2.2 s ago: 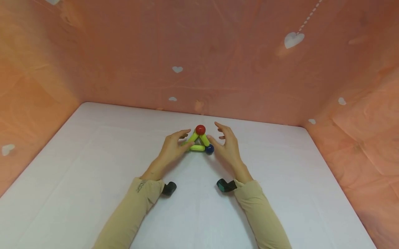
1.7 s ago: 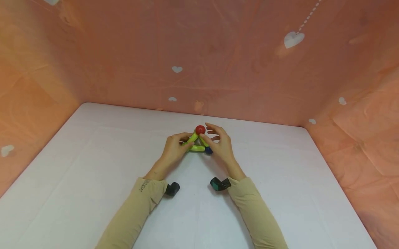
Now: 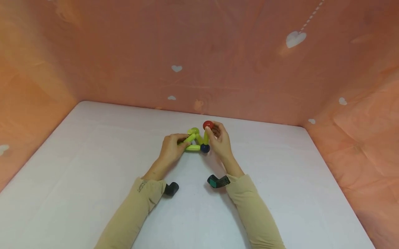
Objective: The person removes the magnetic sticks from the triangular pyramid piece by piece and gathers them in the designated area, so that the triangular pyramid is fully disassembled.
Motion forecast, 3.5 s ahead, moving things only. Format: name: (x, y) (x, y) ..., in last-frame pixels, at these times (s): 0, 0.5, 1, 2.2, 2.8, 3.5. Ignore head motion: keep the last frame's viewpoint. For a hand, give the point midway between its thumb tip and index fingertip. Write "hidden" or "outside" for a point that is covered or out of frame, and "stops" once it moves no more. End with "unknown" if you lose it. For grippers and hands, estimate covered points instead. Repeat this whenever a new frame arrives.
red ball: (208, 125) (206, 126) (208, 123) (236, 124) (239, 127) (239, 126)
left hand: (187, 139) (188, 139) (189, 141) (190, 140) (187, 144) (184, 147)
right hand: (205, 125) (203, 125) (206, 123) (233, 124) (236, 126) (236, 126)

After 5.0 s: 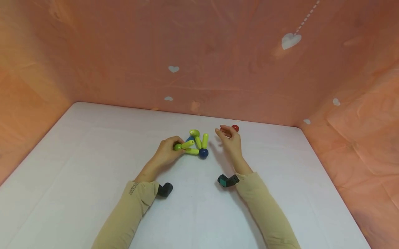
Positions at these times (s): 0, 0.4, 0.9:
right hand: (216, 129) (204, 140) (201, 145)

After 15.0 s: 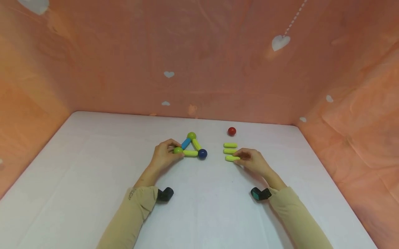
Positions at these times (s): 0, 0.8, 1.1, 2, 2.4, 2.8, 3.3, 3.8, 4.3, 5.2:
dark blue ball: (202, 154) (202, 154) (202, 154) (199, 153) (199, 154) (200, 154) (202, 152) (209, 141) (211, 132) (210, 128)
lime green magnetic stick: (196, 145) (196, 145) (196, 145) (188, 148) (188, 149) (188, 149) (188, 152) (188, 152) (188, 149) (189, 149)
lime green magnetic stick: (191, 154) (191, 154) (191, 154) (187, 159) (188, 160) (188, 161) stops
light blue magnetic stick: (186, 143) (186, 143) (186, 143) (179, 149) stops
green ball: (178, 151) (178, 151) (178, 151) (176, 165) (176, 166) stops
green ball: (191, 136) (191, 136) (191, 136) (181, 142) (178, 141) (179, 144) stops
left hand: (179, 151) (180, 151) (180, 151) (183, 147) (187, 149) (187, 150) (185, 150) (184, 152) (184, 150) (183, 149)
right hand: (232, 160) (221, 152) (208, 151) (193, 154) (192, 156) (193, 156) (195, 153) (203, 141) (205, 131) (205, 127)

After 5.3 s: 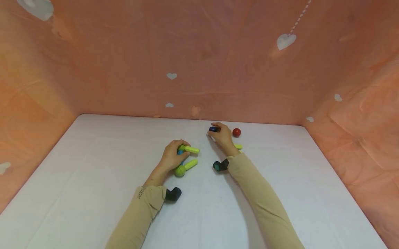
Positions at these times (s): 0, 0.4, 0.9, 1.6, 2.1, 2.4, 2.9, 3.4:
right hand: (207, 128) (207, 129) (207, 129) (199, 141) (194, 148) (194, 150) (194, 150) (198, 153)

